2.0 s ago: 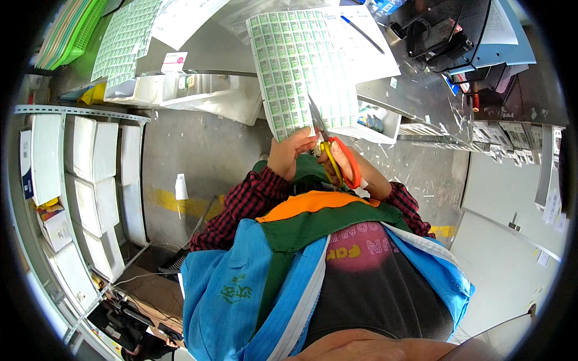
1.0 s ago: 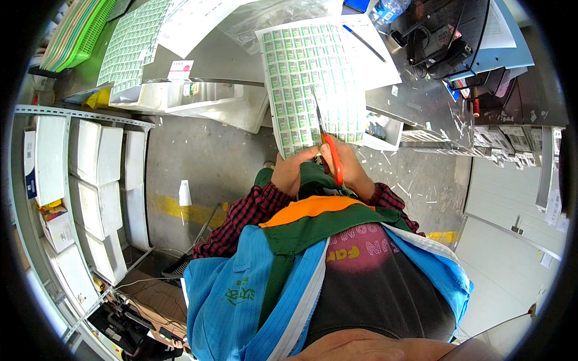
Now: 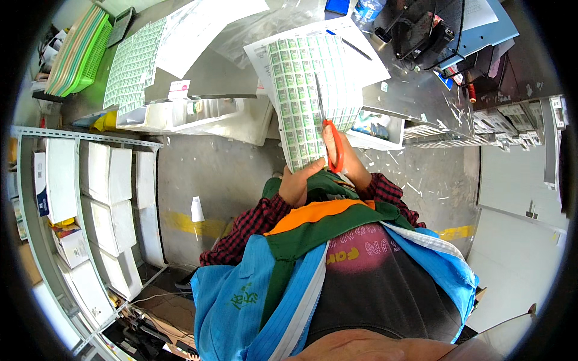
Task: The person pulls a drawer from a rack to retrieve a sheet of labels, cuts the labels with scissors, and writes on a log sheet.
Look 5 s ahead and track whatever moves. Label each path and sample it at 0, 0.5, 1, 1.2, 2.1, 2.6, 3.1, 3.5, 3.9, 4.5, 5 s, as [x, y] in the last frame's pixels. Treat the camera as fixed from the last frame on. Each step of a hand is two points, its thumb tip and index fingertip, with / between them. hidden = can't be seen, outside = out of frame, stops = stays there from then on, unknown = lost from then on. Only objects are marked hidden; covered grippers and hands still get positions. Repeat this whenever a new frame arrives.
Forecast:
red and yellow scissors: [326, 124] [325, 101] [324, 95] [334, 88] [320, 45] [373, 53] [384, 67] stops
blue-capped pen: [350, 45] [350, 45] [350, 45] [350, 45] [350, 45] [350, 45] [348, 38] [368, 27] [355, 100] hidden [560, 204]
green label sheet: [297, 101] [297, 100] [295, 94] [306, 93] [288, 85] [288, 83] [258, 90] [257, 93] [273, 88] [305, 90] [321, 92]
green label sheet: hidden hidden hidden [335, 60] [335, 60] [335, 60] [335, 60] [335, 60] [332, 74] hidden [562, 192]
left hand: [321, 162]/[317, 145] [323, 164]/[316, 144] [323, 160]/[317, 142] [324, 161]/[319, 143] [319, 143]/[316, 130] [312, 134]/[307, 123] [292, 137]/[283, 125] [291, 139]/[284, 130] [296, 139]/[301, 130] [322, 129]/[324, 125] [338, 113]/[336, 113]
right hand: [326, 125]/[323, 141] [324, 102]/[316, 118] [320, 98]/[317, 113] [329, 90]/[323, 103] [328, 34]/[310, 59] [370, 59]/[387, 65] [362, 52]/[366, 40] [360, 41]/[363, 41] [346, 109]/[344, 116] unknown

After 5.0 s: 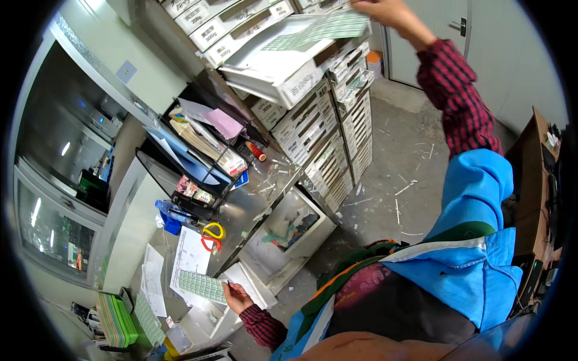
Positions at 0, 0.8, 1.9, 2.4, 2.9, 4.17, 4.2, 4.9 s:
blue-capped pen: [188, 177] [205, 233] [166, 276] [164, 276] [164, 274] [157, 268] [156, 268] [154, 264]
green label sheet: [202, 286] [188, 317] [196, 288] [196, 287] [197, 287] [193, 284] [190, 283] [143, 292]
left hand: [223, 283]/[225, 283] [200, 327]/[191, 323] [208, 306]/[200, 295] [209, 305]/[200, 295] [209, 305]/[200, 295] [204, 305]/[197, 295] [202, 304]/[196, 295] [158, 321]/[154, 314]
right hand: [349, 6]/[353, 6] [242, 190]/[245, 201] [193, 274]/[194, 271] [194, 274]/[195, 271] [193, 273]/[195, 270] [183, 258]/[183, 258] [183, 256]/[183, 257] [178, 252]/[179, 254]

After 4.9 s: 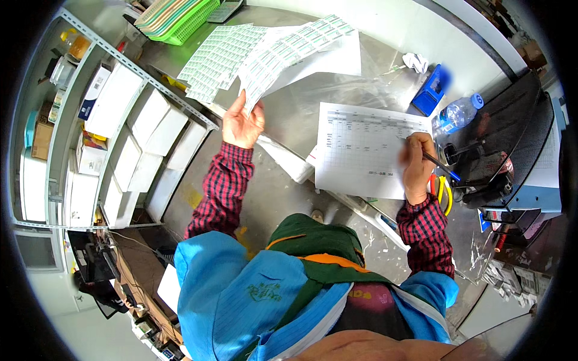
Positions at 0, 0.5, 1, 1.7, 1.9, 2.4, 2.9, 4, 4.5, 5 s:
blue-capped pen: [435, 162] [427, 159] [399, 165] [401, 167] [401, 167] [401, 167] [399, 171] [374, 189] [395, 280] [488, 355]
green label sheet: [289, 51] [276, 66] [279, 108] [241, 106] [277, 100] [259, 94] [223, 54] [226, 61] stops
left hand: [242, 95]/[253, 84] [273, 112]/[283, 97] [324, 134]/[343, 132] [290, 140]/[292, 127] [255, 126]/[258, 117] [217, 106]/[224, 98] [195, 78]/[196, 77] [284, 206]/[282, 200] [282, 226]/[282, 223] [311, 231]/[310, 227]
right hand: [412, 139]/[410, 140] [398, 140]/[395, 141] [377, 147]/[371, 138] [377, 152]/[376, 150] [377, 152]/[377, 151] [378, 153]/[376, 152] [375, 156]/[374, 156] [350, 188]/[352, 186] [396, 265]/[371, 263] [502, 345]/[502, 343]

